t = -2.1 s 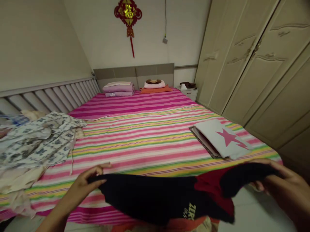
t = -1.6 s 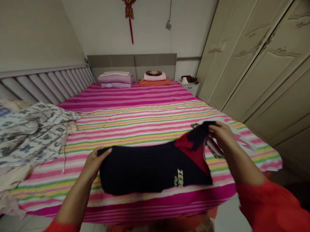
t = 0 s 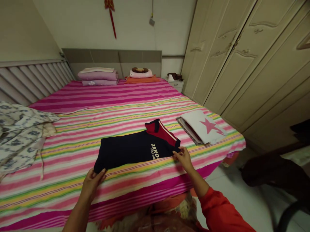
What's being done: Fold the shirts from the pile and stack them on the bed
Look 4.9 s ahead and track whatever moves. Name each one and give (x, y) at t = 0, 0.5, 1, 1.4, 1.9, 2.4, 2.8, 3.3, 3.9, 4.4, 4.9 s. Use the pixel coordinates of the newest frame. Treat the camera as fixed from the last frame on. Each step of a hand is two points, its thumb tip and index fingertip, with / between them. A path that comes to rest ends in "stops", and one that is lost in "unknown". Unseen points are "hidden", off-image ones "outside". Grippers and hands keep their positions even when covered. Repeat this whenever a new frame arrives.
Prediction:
navy T-shirt with red sleeves: (139, 148) (139, 148) (138, 147) (139, 147) (140, 147) (140, 148) (144, 147) (143, 148) (139, 159) (135, 108) (142, 152)
left hand: (106, 169)/(99, 169) (105, 169)/(100, 169) (105, 168)/(100, 169) (104, 169)/(99, 171) (102, 171)/(100, 171) (104, 170)/(101, 173) (103, 169)/(96, 175) (104, 166)/(96, 175) (84, 151)/(85, 149) (79, 118)/(78, 116) unknown
right hand: (172, 150)/(177, 148) (172, 146)/(173, 147) (171, 142)/(173, 144) (171, 139)/(174, 143) (169, 149)/(167, 145) (171, 152)/(171, 150) (177, 145)/(177, 146) (176, 149)/(178, 150) (186, 130)/(188, 129) (181, 106)/(184, 106) (175, 153)/(177, 152)

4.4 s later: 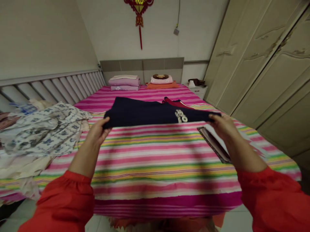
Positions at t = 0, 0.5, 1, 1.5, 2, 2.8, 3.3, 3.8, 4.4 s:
navy T-shirt with red sleeves: (157, 113) (159, 158) (159, 157) (157, 160) (157, 160) (155, 159) (155, 160) (158, 158) (157, 157)
right hand: (207, 115)/(211, 115) (195, 166)/(198, 166) (188, 153)/(188, 153) (168, 144)/(162, 142) (167, 141)/(166, 140) (170, 136)/(167, 131) (177, 131)/(179, 132) (161, 147)/(158, 141) (169, 159)/(167, 152)

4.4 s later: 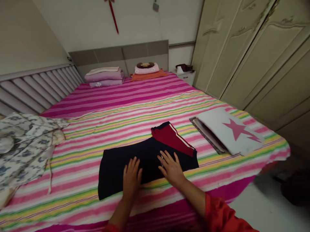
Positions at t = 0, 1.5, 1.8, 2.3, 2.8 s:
right hand: (163, 162)/(160, 153) (178, 140)/(174, 131) (184, 149)/(183, 148) (176, 139)/(179, 139) (166, 129)/(167, 129)

